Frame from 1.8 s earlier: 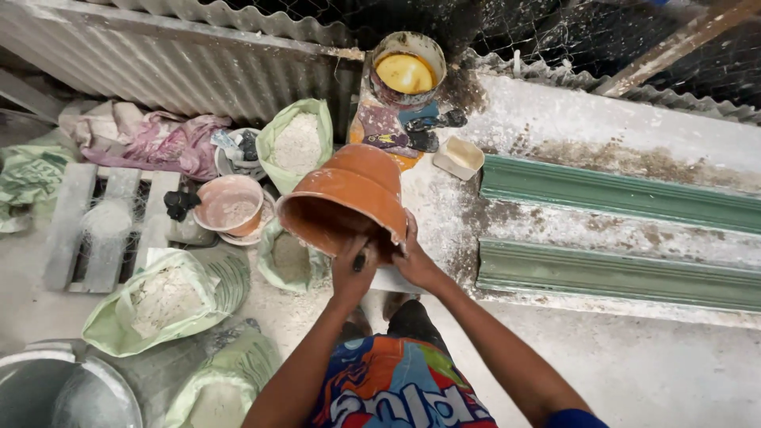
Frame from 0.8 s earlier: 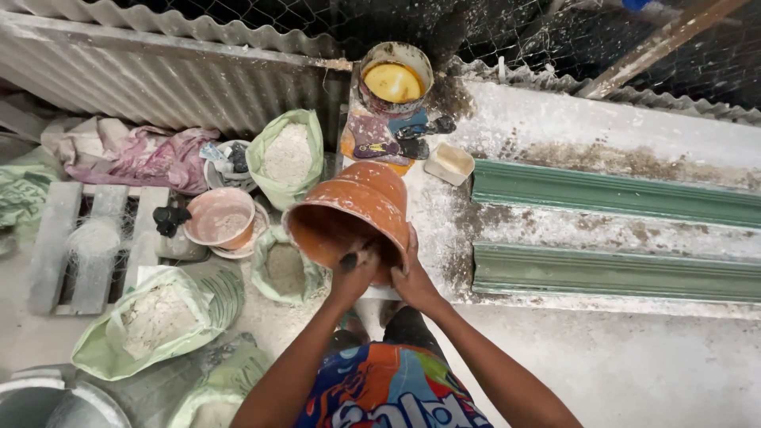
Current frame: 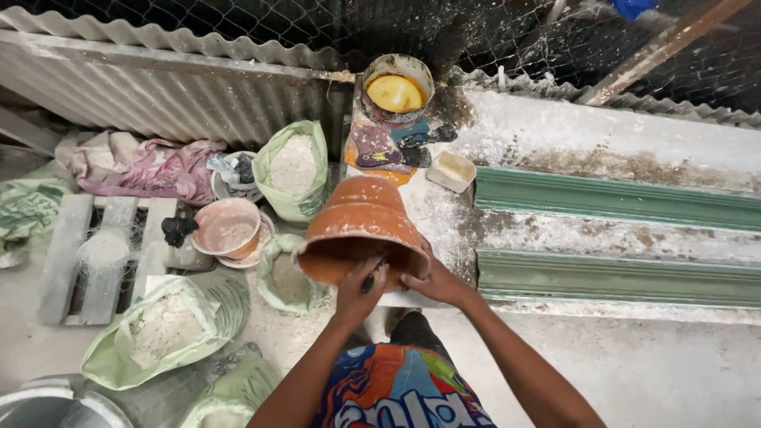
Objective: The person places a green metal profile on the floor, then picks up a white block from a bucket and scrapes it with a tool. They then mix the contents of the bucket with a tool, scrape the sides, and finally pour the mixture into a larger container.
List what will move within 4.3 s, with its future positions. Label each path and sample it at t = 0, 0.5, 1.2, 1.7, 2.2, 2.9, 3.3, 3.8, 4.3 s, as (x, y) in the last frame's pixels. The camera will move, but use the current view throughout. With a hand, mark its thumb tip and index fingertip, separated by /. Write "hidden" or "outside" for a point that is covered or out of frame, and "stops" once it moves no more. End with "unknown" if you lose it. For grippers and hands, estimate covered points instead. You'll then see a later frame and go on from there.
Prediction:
orange plastic basin: (361, 231) (357, 229) (355, 224) (368, 229) (361, 228) (362, 222) (363, 232) (358, 233) (358, 246)
wide paintbrush with wooden handle: (371, 277) (361, 272) (349, 265) (366, 239) (363, 252) (360, 273) (355, 265) (364, 262) (390, 249)
left hand: (384, 271)/(382, 257) (375, 230)/(384, 236) (350, 260)/(345, 258) (366, 251)/(354, 256) (369, 251)/(362, 258) (359, 264)/(361, 244) (354, 265)/(356, 244) (393, 261)/(385, 259) (390, 243)/(383, 242)
right hand: (409, 278)/(409, 244) (407, 275)/(418, 224) (405, 272)/(420, 225) (414, 266)/(415, 213) (412, 276)/(425, 225) (407, 269)/(428, 226) (412, 268)/(423, 220) (407, 250)/(416, 215) (367, 210)/(355, 196)

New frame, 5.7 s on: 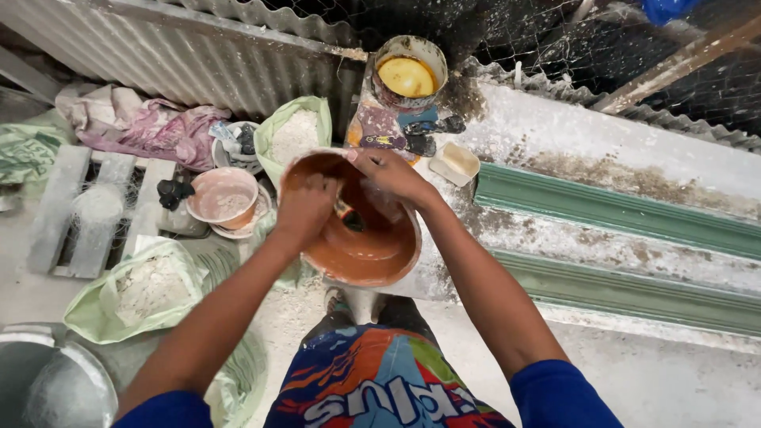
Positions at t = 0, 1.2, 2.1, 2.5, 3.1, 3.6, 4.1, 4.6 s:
orange plastic basin: (351, 219) (382, 234) (434, 231) (428, 226) (430, 226) (430, 225) (427, 230) (436, 225)
wide paintbrush with wooden handle: (342, 209) (322, 176) (406, 64) (411, 64) (430, 57) stops
small beige rectangular tub: (454, 164) (454, 164) (454, 164) (454, 164) (454, 164) (454, 164) (454, 164) (432, 129)
left hand: (334, 199)/(333, 195) (340, 169)/(332, 170) (408, 70)/(408, 77) (409, 72)/(406, 75) (403, 129)/(394, 121) (395, 147)/(391, 127) (441, 154)/(445, 134) (413, 145)/(412, 136)
right hand: (351, 158)/(352, 171) (418, 177)/(405, 184) (490, 237)/(481, 211) (483, 225)/(475, 208) (484, 221)/(474, 208) (485, 221)/(475, 211) (485, 229)/(475, 214) (486, 244)/(482, 225)

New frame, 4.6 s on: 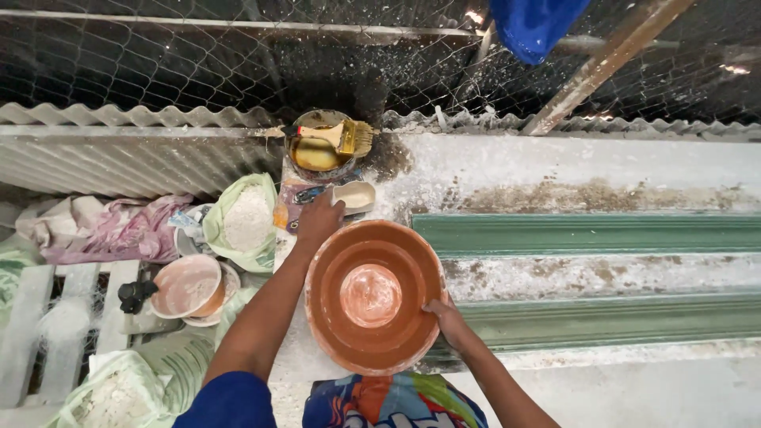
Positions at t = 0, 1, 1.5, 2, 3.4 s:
orange plastic basin: (375, 297) (485, 393) outside outside outside
small beige rectangular tub: (353, 197) (396, 200) (396, 200) hidden hidden
left hand: (341, 215)/(338, 207) (450, 342)/(458, 317) (642, 380)/(644, 360) outside outside
right hand: (426, 308)/(423, 284) outside/(535, 423) outside outside outside

